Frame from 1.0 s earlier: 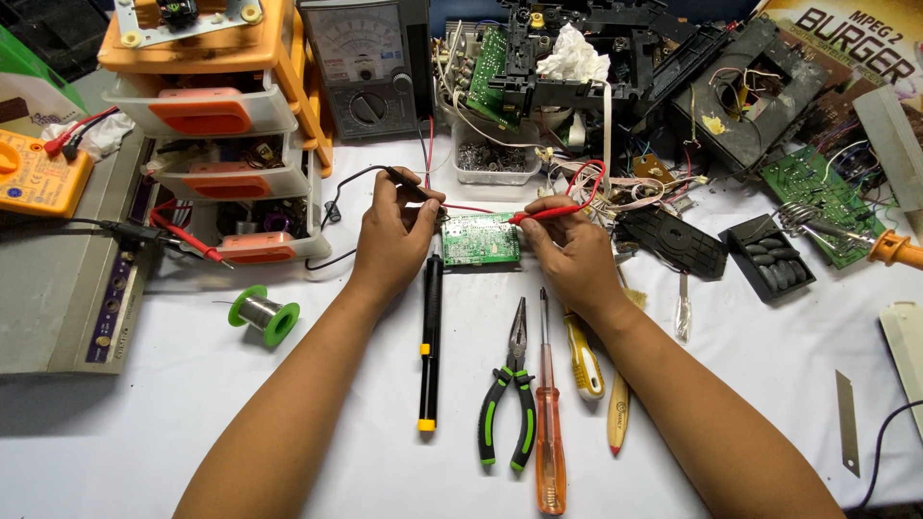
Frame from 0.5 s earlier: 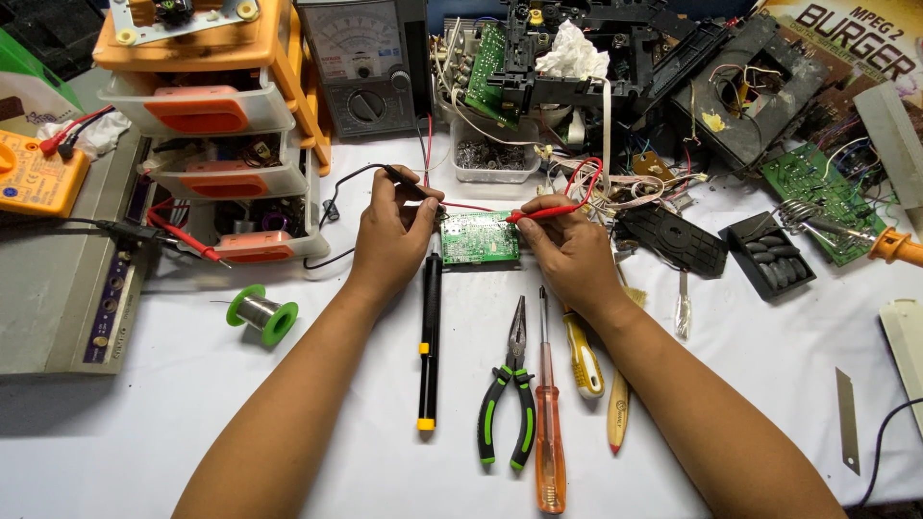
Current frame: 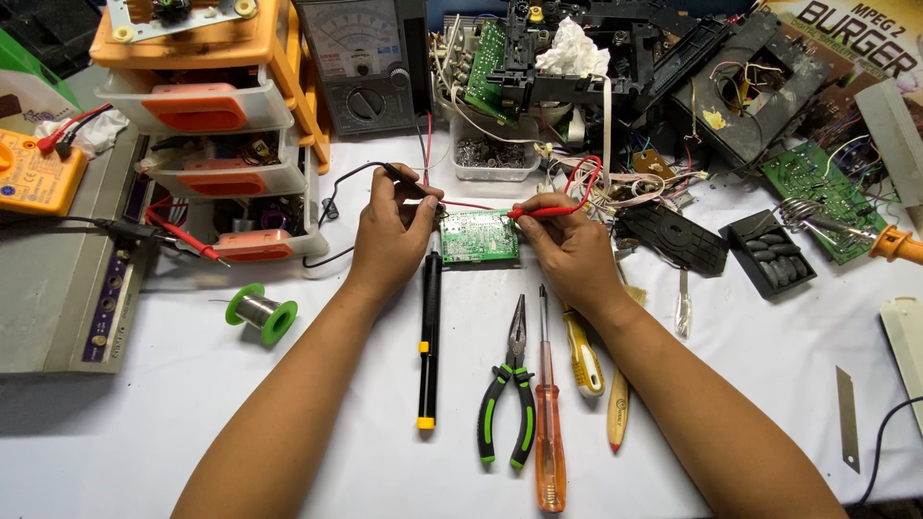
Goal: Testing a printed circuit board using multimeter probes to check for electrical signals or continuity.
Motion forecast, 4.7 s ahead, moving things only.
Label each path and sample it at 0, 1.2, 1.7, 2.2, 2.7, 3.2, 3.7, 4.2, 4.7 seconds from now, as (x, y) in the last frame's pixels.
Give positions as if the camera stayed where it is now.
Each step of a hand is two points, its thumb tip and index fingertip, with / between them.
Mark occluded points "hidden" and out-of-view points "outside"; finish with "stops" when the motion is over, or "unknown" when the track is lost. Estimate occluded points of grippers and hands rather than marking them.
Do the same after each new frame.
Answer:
red multimeter probe: (547, 211) (547, 211) (548, 211) (534, 226) (529, 229) stops
right hand: (524, 218)/(523, 207) (522, 218)/(521, 209) (526, 217)/(524, 207) (512, 231)/(511, 220) (503, 237)/(501, 226) (501, 240)/(498, 228) (503, 245)/(501, 234) stops

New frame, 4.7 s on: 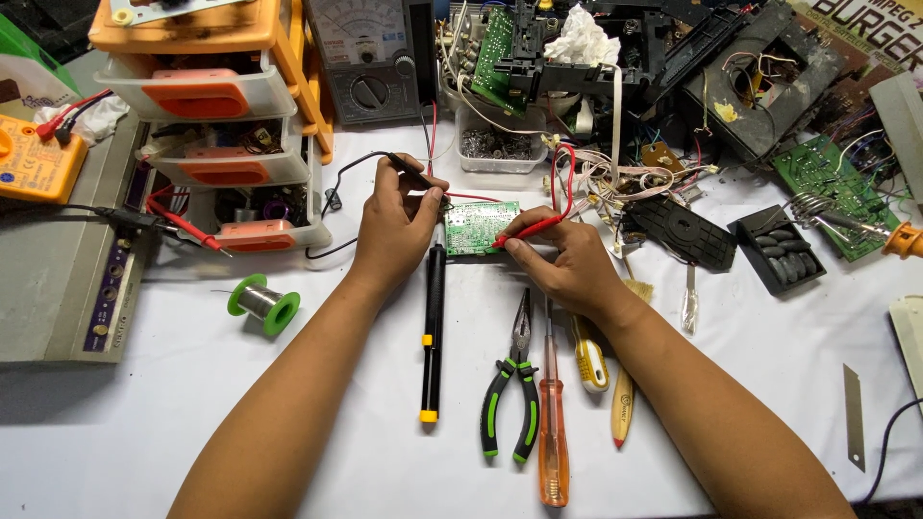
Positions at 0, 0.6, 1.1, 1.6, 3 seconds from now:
red multimeter probe: (532, 228) (532, 229) (531, 230) (531, 227) (598, 158)
black multimeter probe: (415, 173) (415, 174) (417, 174) (417, 175) (366, 164)
left hand: (434, 191)/(421, 172) (435, 190)/(421, 172) (437, 192)/(422, 173) (437, 192)/(422, 173) (374, 180)/(332, 134)
right hand: (506, 242)/(504, 232) (506, 242)/(504, 232) (507, 240)/(505, 231) (508, 237)/(506, 228) (584, 189)/(587, 141)

